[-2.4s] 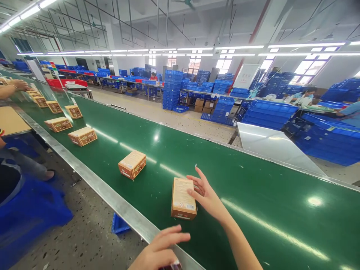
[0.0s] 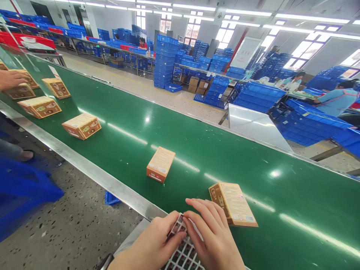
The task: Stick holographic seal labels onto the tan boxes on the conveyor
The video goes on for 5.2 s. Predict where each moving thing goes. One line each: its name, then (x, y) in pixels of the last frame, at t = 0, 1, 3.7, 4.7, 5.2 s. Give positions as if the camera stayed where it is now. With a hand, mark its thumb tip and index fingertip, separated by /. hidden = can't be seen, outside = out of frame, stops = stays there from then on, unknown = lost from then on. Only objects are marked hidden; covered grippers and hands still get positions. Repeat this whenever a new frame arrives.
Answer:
sheet of holographic seal labels: (184, 251) (170, 243) (192, 246) outside (171, 265)
tan printed box: (161, 164) (185, 176) outside stops
left hand: (184, 232)/(177, 238) (175, 221)/(169, 228) unknown
right hand: (191, 218)/(184, 220) (194, 168)/(192, 175) (191, 223)/(195, 213) (198, 235)/(194, 246) (205, 229)/(195, 227)

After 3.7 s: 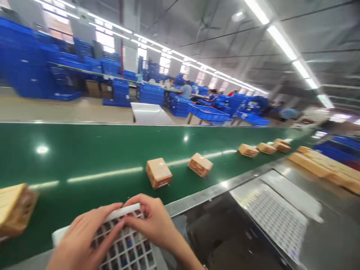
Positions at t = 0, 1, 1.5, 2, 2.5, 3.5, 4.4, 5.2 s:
sheet of holographic seal labels: (121, 244) outside outside outside outside (135, 261) outside outside
tan printed box: (15, 210) (15, 210) (15, 210) (15, 210) (95, 196) (122, 192) (180, 176) (180, 176)
right hand: (111, 228)/(118, 215) (126, 229)/(131, 241) (132, 219)/(126, 225) (125, 185)/(125, 184) (113, 178)/(117, 182) (138, 177)/(142, 178) (130, 221)/(127, 231) (102, 182)/(107, 185)

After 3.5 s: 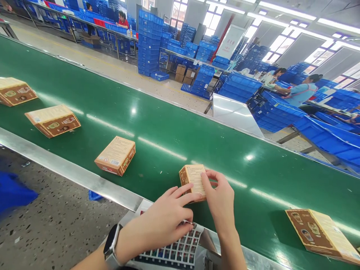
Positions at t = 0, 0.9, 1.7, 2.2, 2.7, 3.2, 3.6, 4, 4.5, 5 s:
sheet of holographic seal labels: (174, 245) (165, 256) (150, 229) (159, 235) (169, 242) (164, 249) (161, 247) (153, 245) (143, 217) (155, 233)
tan printed box: (193, 181) (292, 229) stops
tan printed box: (115, 156) (115, 156) (159, 173) (167, 178) (178, 183) (281, 236) stops
tan printed box: (53, 121) (53, 121) (53, 121) (53, 121) (53, 121) (53, 121) (53, 121) (53, 121) (53, 121) (159, 168)
left hand: (189, 223)/(188, 232) (175, 221)/(176, 223) (146, 217)/(147, 224) (160, 221)/(160, 230) (170, 227)/(169, 237) (172, 223)/(173, 223) (163, 219)/(161, 230) (157, 214)/(157, 224) (141, 196)/(140, 204) (155, 210)/(152, 218)
right hand: (204, 172)/(204, 175) (189, 215)/(181, 218) (175, 158)/(174, 160) (179, 165)/(179, 171) (192, 167)/(196, 171) (181, 218)/(177, 206) (182, 218)/(174, 208) (176, 210)/(171, 218) (167, 149)/(167, 151) (168, 159)/(169, 162)

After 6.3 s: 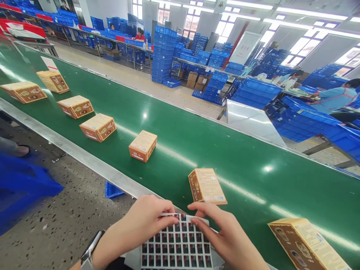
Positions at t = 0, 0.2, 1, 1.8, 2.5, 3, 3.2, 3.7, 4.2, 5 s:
sheet of holographic seal labels: (175, 244) (173, 245) (162, 232) (174, 239) (189, 250) (173, 245) (173, 244) (167, 236) (165, 237) (180, 238)
tan printed box: (143, 146) (143, 146) (160, 157) (175, 177) (194, 186) (313, 247) stops
tan printed box: (98, 127) (98, 127) (98, 127) (98, 127) (98, 127) (98, 127) (98, 127) (98, 127) (98, 127) (189, 173)
left hand: (174, 218)/(171, 226) (174, 217)/(168, 229) (156, 219)/(154, 225) (172, 228)/(168, 230) (185, 241)/(180, 241) (174, 221)/(174, 224) (173, 216)/(170, 227) (168, 207)/(169, 218) (168, 204)/(167, 219) (178, 219)/(176, 222)
right hand: (194, 216)/(188, 209) (189, 216)/(182, 214) (160, 153)/(169, 136) (189, 169)/(189, 174) (208, 175)/(212, 176) (191, 215)/(182, 215) (191, 216)/(181, 211) (184, 209)/(178, 215) (184, 207)/(175, 211) (201, 164)/(200, 167)

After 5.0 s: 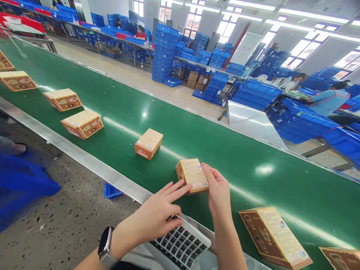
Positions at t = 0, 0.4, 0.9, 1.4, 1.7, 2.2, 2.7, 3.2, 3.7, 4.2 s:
sheet of holographic seal labels: (181, 241) (188, 248) (188, 253) (183, 250) (182, 249) (184, 241) (191, 252) (196, 254) (203, 267) outside
tan printed box: (192, 175) (200, 181) (211, 187) (235, 200) stops
tan printed box: (149, 144) (149, 144) (149, 144) (149, 144) (149, 144) (149, 144) (192, 182) (201, 194) (211, 199) (224, 208)
left hand: (179, 222)/(177, 225) (187, 228)/(184, 232) (189, 236)/(185, 237) (188, 224)/(185, 224) (183, 220)/(180, 229) (182, 213)/(180, 221) (185, 242)/(183, 242) (188, 243)/(185, 247) (200, 251)/(194, 256) (204, 254)/(200, 255)
right hand: (203, 166)/(201, 169) (209, 171)/(207, 173) (219, 173)/(228, 177) (197, 219)/(189, 215) (197, 220)/(189, 216) (201, 211)/(196, 216) (193, 174)/(197, 156) (213, 184)/(209, 189) (222, 191)/(220, 196) (247, 198)/(247, 199)

